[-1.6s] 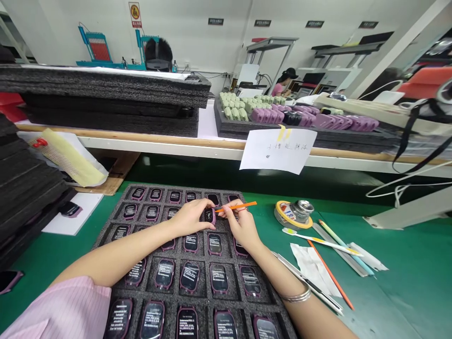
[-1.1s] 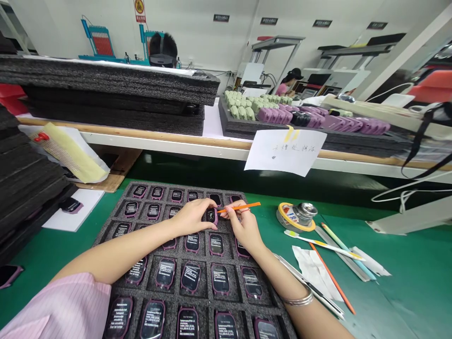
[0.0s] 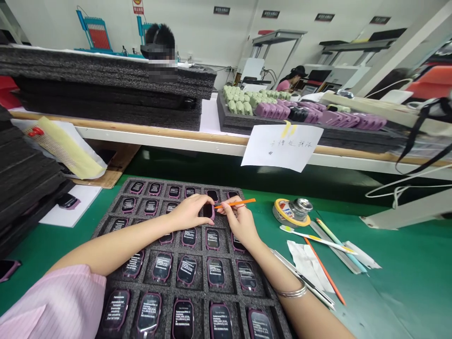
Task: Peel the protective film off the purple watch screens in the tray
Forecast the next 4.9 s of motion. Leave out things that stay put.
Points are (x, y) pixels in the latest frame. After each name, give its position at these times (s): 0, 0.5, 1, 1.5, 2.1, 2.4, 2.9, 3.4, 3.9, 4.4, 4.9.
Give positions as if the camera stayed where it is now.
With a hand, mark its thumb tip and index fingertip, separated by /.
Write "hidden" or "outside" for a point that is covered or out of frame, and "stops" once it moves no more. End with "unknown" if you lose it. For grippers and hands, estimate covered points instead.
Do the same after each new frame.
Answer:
orange pry stick: (236, 203) (264, 210) (266, 207) (262, 207) (261, 207) (262, 206) (262, 204) (262, 206) (262, 207) (260, 206) (252, 194)
purple watch: hidden (238, 213) (230, 213) (230, 213) (230, 213) (231, 215) (230, 212) (231, 213) (232, 214) (232, 215) (227, 202)
left hand: (215, 225)/(215, 207) (242, 229)/(244, 222) (237, 224)/(238, 213) (237, 226)/(237, 207) (237, 227)/(237, 208) (232, 227)/(233, 211) (238, 225)/(238, 208) (239, 226)/(238, 208) (239, 226)/(239, 207) (238, 225)/(238, 209) (237, 212)/(232, 196)
right hand: (223, 203)/(223, 208) (259, 201)/(249, 200) (254, 199)/(247, 200) (245, 201)/(240, 204) (242, 202)/(240, 201) (241, 202)/(238, 202) (241, 200)/(237, 201) (242, 200)/(239, 207) (245, 200)/(243, 211) (244, 200)/(247, 210) (237, 190)/(236, 191)

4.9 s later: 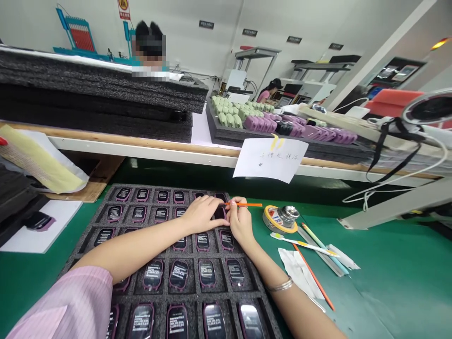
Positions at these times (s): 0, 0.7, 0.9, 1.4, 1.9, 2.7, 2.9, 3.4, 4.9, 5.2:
orange pry stick: (243, 204) (235, 227) (233, 228) (232, 230) (212, 191) (197, 185) (197, 186) (202, 189) (207, 222) (204, 223)
left hand: (230, 224)/(224, 207) (207, 253)/(209, 241) (207, 254)/(207, 236) (209, 257)/(207, 230) (187, 204)/(186, 199) (180, 202)/(178, 191) (182, 206)/(180, 195) (181, 225)/(183, 216) (181, 250)/(182, 238) (181, 254)/(181, 232)
right hand: (229, 200)/(227, 201) (219, 225)/(219, 230) (218, 225)/(219, 232) (215, 228)/(216, 235) (197, 190)/(196, 191) (182, 185)/(183, 182) (182, 186)/(183, 183) (186, 190)/(185, 187) (194, 220)/(196, 223) (190, 222)/(192, 227)

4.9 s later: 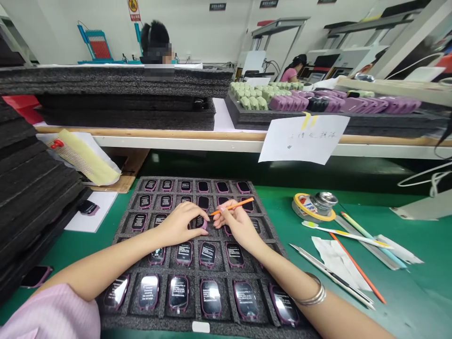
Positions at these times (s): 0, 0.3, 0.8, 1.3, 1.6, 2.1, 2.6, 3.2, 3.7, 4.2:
orange pry stick: (232, 206) (229, 207) (228, 208) (287, 199) (292, 209) (285, 209) (284, 208) (282, 210) (223, 182) (200, 173)
left hand: (208, 233)/(208, 222) (208, 237)/(206, 217) (208, 237)/(206, 215) (252, 245)/(255, 231) (263, 242)/(262, 228) (258, 237)/(257, 217) (259, 239)/(256, 215) (193, 181)/(193, 183) (190, 192)/(188, 187) (185, 192)/(184, 180)
right hand: (219, 203)/(221, 208) (215, 206)/(217, 212) (213, 209)/(215, 215) (273, 190)/(265, 196) (279, 199)/(272, 204) (271, 201)/(269, 211) (266, 202)/(267, 213) (264, 204)/(266, 215) (210, 183)/(212, 187) (185, 173)/(186, 172)

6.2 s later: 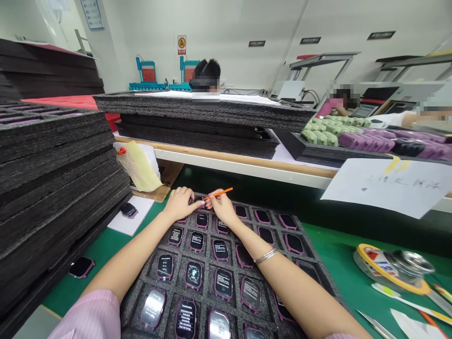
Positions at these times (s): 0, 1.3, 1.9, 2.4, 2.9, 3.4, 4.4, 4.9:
orange pry stick: hidden (199, 190) (200, 189) (200, 190) hidden hidden (199, 200) (199, 200)
left hand: (203, 203)/(194, 200) (187, 206)/(182, 194) (186, 200)/(182, 194) (186, 205)/(180, 195) (186, 204)/(181, 194) (187, 224)/(188, 217) (183, 224)/(181, 206) (184, 223)/(182, 207)

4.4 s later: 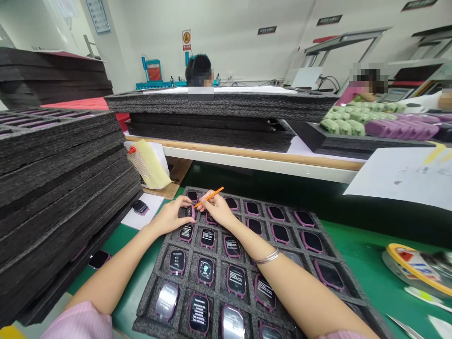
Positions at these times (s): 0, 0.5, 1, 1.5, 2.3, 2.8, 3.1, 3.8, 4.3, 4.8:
orange pry stick: (209, 197) (209, 197) (222, 191) (234, 198) (232, 205) (246, 204) (258, 205) (261, 208) (258, 210) (257, 211)
left hand: (194, 220)/(191, 202) (194, 219)/(192, 204) (195, 216)/(201, 207) (220, 224)/(216, 217) (212, 222)/(210, 204) (213, 221)/(215, 211) (246, 234)/(247, 224) (237, 229)/(234, 222) (236, 231)/(233, 210) (235, 231)/(231, 212)
right hand: (197, 197)/(195, 195) (197, 198)/(195, 195) (210, 192)/(207, 190) (222, 196)/(220, 194) (219, 204)/(217, 205) (234, 201)/(233, 205) (245, 201)/(241, 200) (248, 203)/(243, 206) (245, 208)/(246, 213) (245, 208)/(245, 213)

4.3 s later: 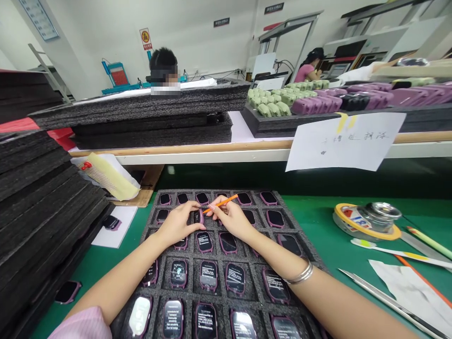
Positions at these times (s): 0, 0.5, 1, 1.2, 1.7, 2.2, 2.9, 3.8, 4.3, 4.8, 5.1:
orange pry stick: (220, 203) (220, 204) (220, 205) (223, 202) (224, 221) (222, 223) (221, 222) (202, 215) (196, 223) (195, 225) (195, 228)
left hand: (206, 228)/(201, 207) (206, 228)/(200, 210) (206, 227)/(200, 208) (211, 230)/(203, 219) (207, 254)/(205, 241) (206, 256)/(201, 232) (207, 255)/(189, 240) (181, 251)/(182, 244) (181, 252)/(177, 234) stops
right hand: (208, 204)/(212, 209) (208, 205)/(211, 208) (206, 206)/(210, 211) (209, 200)/(213, 206) (209, 220)/(213, 225) (207, 223)/(213, 229) (206, 223)/(213, 229) (187, 218)/(194, 222) (181, 225)/(189, 228) (182, 229)/(187, 233) (180, 231)/(186, 235)

